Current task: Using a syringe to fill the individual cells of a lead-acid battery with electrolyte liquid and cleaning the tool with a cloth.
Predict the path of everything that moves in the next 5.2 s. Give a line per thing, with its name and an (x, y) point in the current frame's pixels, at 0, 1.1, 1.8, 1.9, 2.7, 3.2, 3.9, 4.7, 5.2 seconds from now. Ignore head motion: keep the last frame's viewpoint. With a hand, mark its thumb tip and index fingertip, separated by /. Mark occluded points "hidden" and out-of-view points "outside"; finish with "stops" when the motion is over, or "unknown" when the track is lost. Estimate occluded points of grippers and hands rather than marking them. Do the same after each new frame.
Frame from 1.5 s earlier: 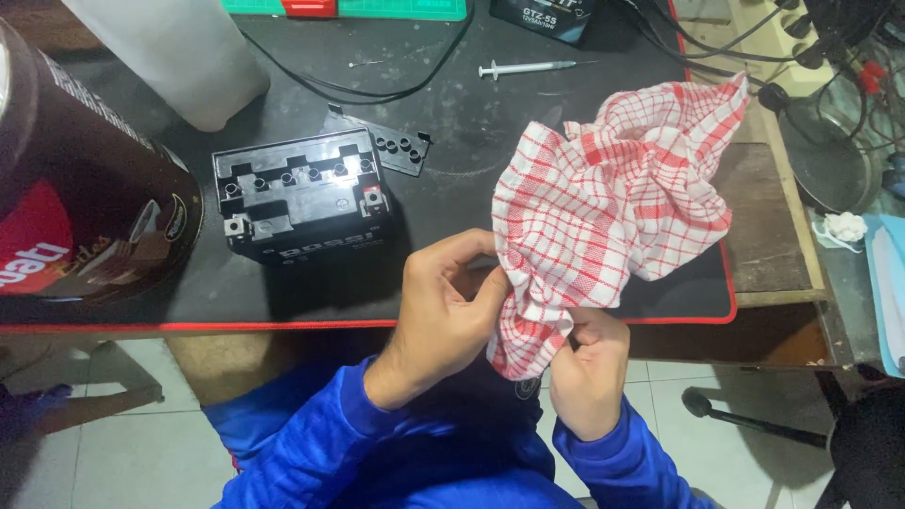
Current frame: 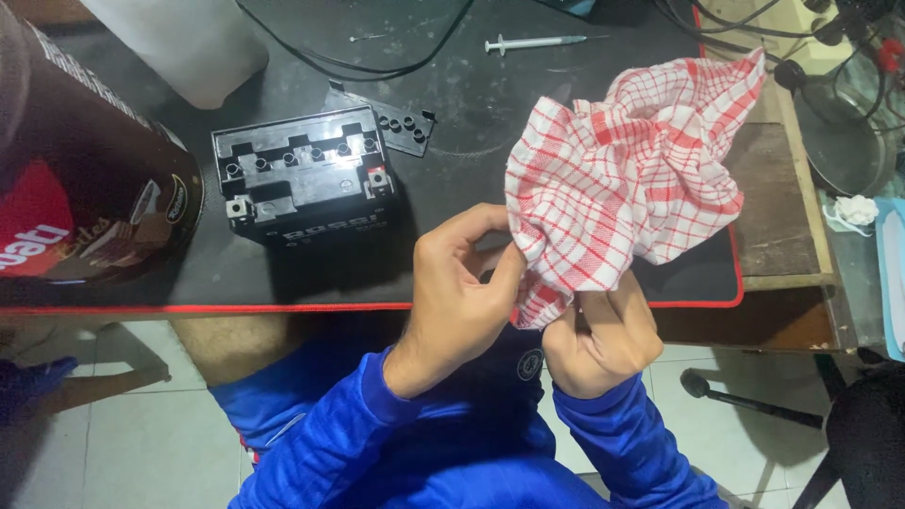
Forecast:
left hand: (531, 237)/(540, 226) (548, 265)/(552, 250) (544, 265)/(547, 246) (545, 258)/(556, 227) (543, 247)/(560, 240) (556, 258)/(563, 221) (553, 255)/(560, 227) (556, 274)/(560, 244) (574, 271)/(588, 245)
right hand: (578, 300)/(565, 266) (565, 314)/(564, 264) (557, 309)/(562, 260) (567, 318)/(575, 254) (573, 304)/(555, 270) (596, 322)/(585, 263) (587, 312)/(591, 245) (582, 324)/(572, 259) (603, 325)/(601, 250)

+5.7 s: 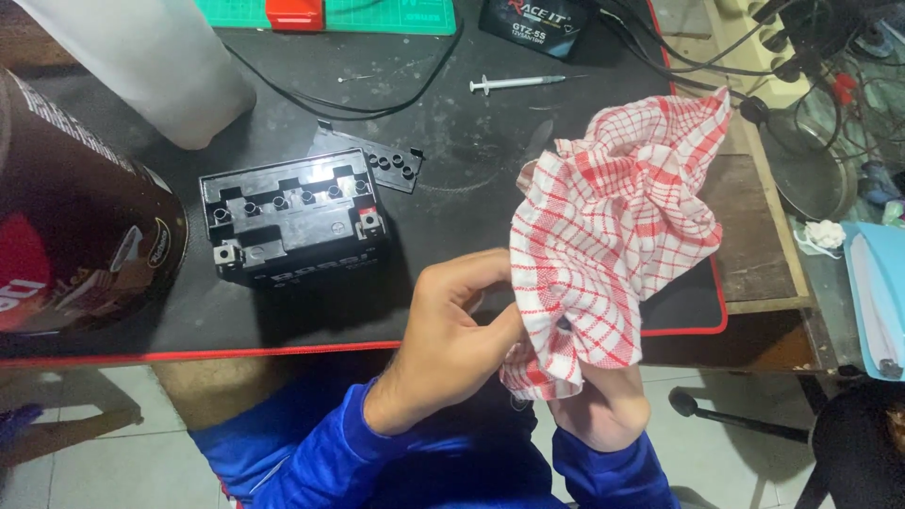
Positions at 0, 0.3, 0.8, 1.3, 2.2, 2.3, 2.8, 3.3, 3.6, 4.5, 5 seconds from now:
red and white checkered cloth: (608, 232) (606, 230) (603, 230) (594, 231) (586, 216) stops
left hand: (552, 293)/(564, 281) (546, 291)/(561, 291) (536, 287)/(551, 291) (533, 311)/(542, 286) (504, 294)/(510, 283) (500, 291)/(510, 279) (504, 289)/(512, 282) (509, 285)/(520, 266) (509, 289)/(522, 273) (494, 294)/(510, 285) (492, 298)/(517, 283)
right hand: (578, 350)/(568, 274) (579, 354)/(569, 278) (572, 357)/(575, 282) (561, 355)/(573, 283) (529, 325)/(552, 306) (529, 327)/(551, 303) (532, 329)/(545, 295) (535, 332)/(552, 297) (540, 331)/(553, 300) (524, 325)/(547, 293) (528, 326)/(551, 284)

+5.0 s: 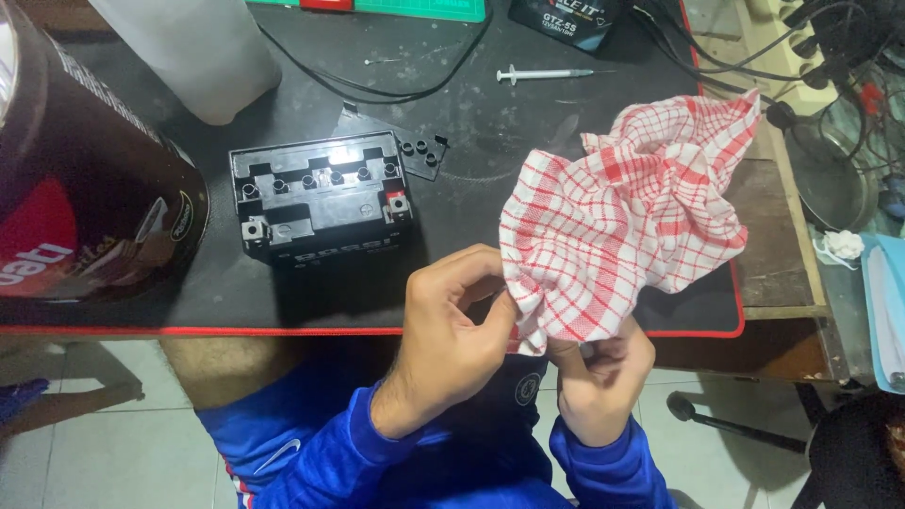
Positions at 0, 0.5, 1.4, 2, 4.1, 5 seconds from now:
red and white checkered cloth: (619, 215) (620, 213) (620, 211) (620, 213) (606, 190) (606, 190)
large clear syringe with blue needle hub: (578, 347) (583, 348) hidden hidden hidden outside
left hand: (515, 291)/(542, 278) (532, 282)/(535, 276) (521, 284)/(537, 279) (534, 285)/(536, 281) (561, 325)/(568, 266) unknown
right hand: (548, 321)/(571, 280) (548, 324)/(572, 306) (550, 317)/(567, 320) (550, 322)/(572, 327) unknown

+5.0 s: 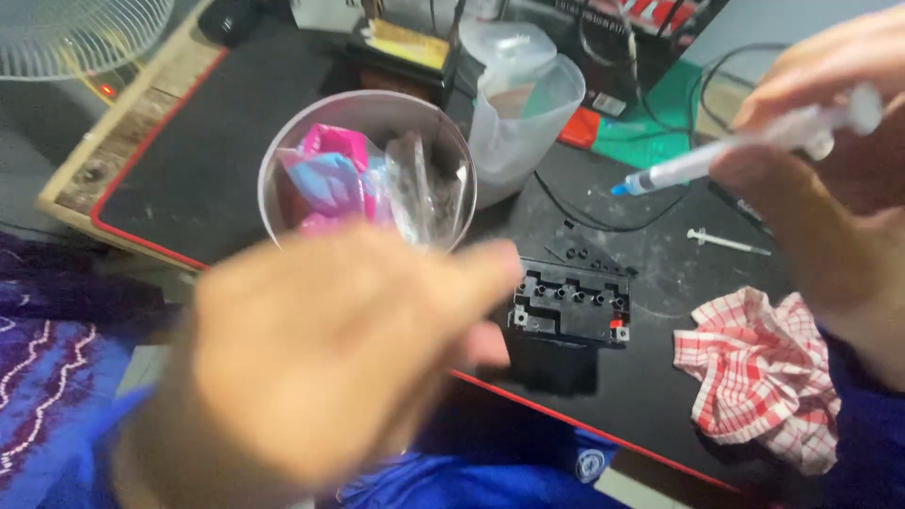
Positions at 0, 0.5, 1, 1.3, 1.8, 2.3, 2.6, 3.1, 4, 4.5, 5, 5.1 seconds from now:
large clear syringe with blue needle hub: (747, 144) (691, 275) (686, 269) (682, 268) (661, 275) (655, 278) (658, 283) (675, 276) (677, 273) (683, 273) (674, 278) (675, 278)
left hand: (504, 329)/(508, 269) (619, 305)/(616, 271) (628, 281)/(630, 242) (619, 282)/(637, 241) (613, 286)/(644, 242) (628, 279)/(638, 270) (629, 283)/(632, 279) (638, 279)/(641, 276) (630, 286)/(653, 272) (633, 305)/(660, 270) (640, 297)/(650, 279) (641, 298)/(656, 276)
right hand: (718, 137)/(753, 103) (692, 267)/(683, 259) (671, 259)/(672, 250) (643, 266)/(650, 253) (635, 270)/(641, 261) (633, 288)/(636, 244) (644, 281)/(646, 263) (681, 265)/(680, 268) (679, 272)/(681, 266) (703, 253)/(705, 269) (708, 258)/(704, 273) (713, 260)/(706, 274)

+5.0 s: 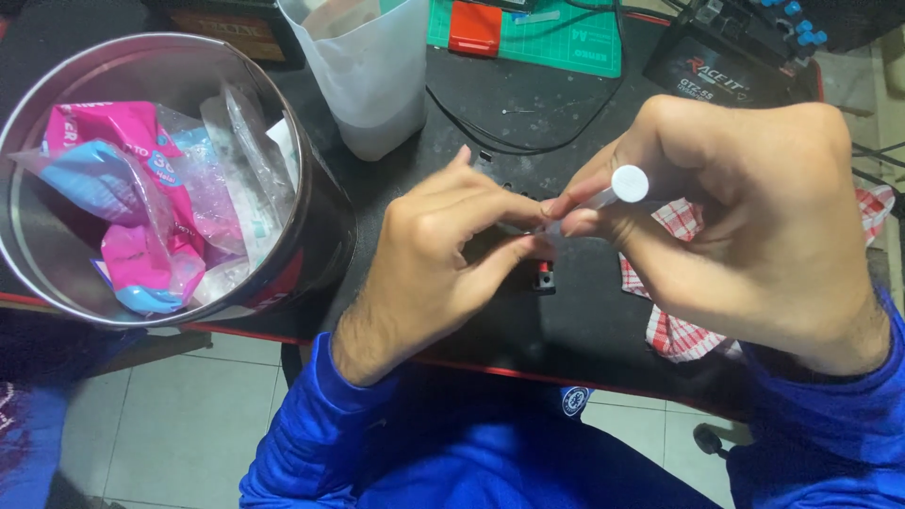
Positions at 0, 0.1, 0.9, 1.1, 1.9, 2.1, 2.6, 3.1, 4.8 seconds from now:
brown Nabati wafer tin with wrappers inside: (167, 187) (167, 187) (167, 187) (167, 187) (167, 187) (167, 187) (167, 187) (167, 187) (199, 194)
left hand: (543, 241)/(547, 219) (543, 243)/(552, 214) (545, 239)/(544, 212) (542, 238)/(544, 214) (541, 234)/(543, 219) (539, 233)/(540, 219) (542, 233)/(542, 220) (517, 236)/(527, 177) (220, 325)/(45, 310)
right hand: (598, 185)/(594, 207) (604, 186)/(596, 207) (588, 186)/(593, 207) (585, 186)/(594, 201) (566, 194)/(598, 196) (581, 177)/(599, 189) (584, 189)/(575, 192) (586, 187)/(570, 193) unknown

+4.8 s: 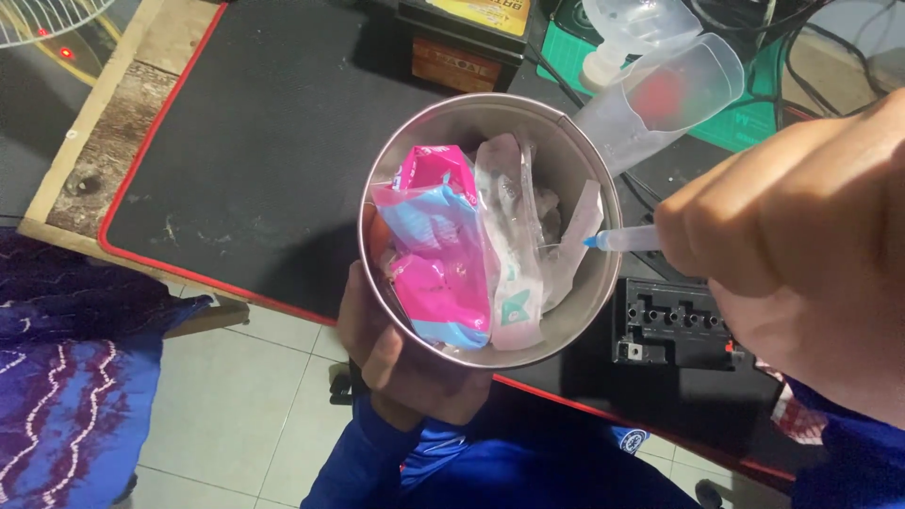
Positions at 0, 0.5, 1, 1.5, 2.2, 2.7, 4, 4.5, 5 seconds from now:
large clear syringe with blue needle hub: hidden hidden (665, 198) (764, 190) (740, 206) (721, 219) (644, 293) (650, 296) (627, 279)
left hand: (481, 357)/(390, 332) (477, 369)/(388, 333) (472, 373)/(389, 338) (476, 361)/(389, 336) (470, 369)/(390, 334) (475, 354)/(430, 310) (600, 276)/(617, 258) (606, 272)/(618, 250) (597, 263)/(571, 279)

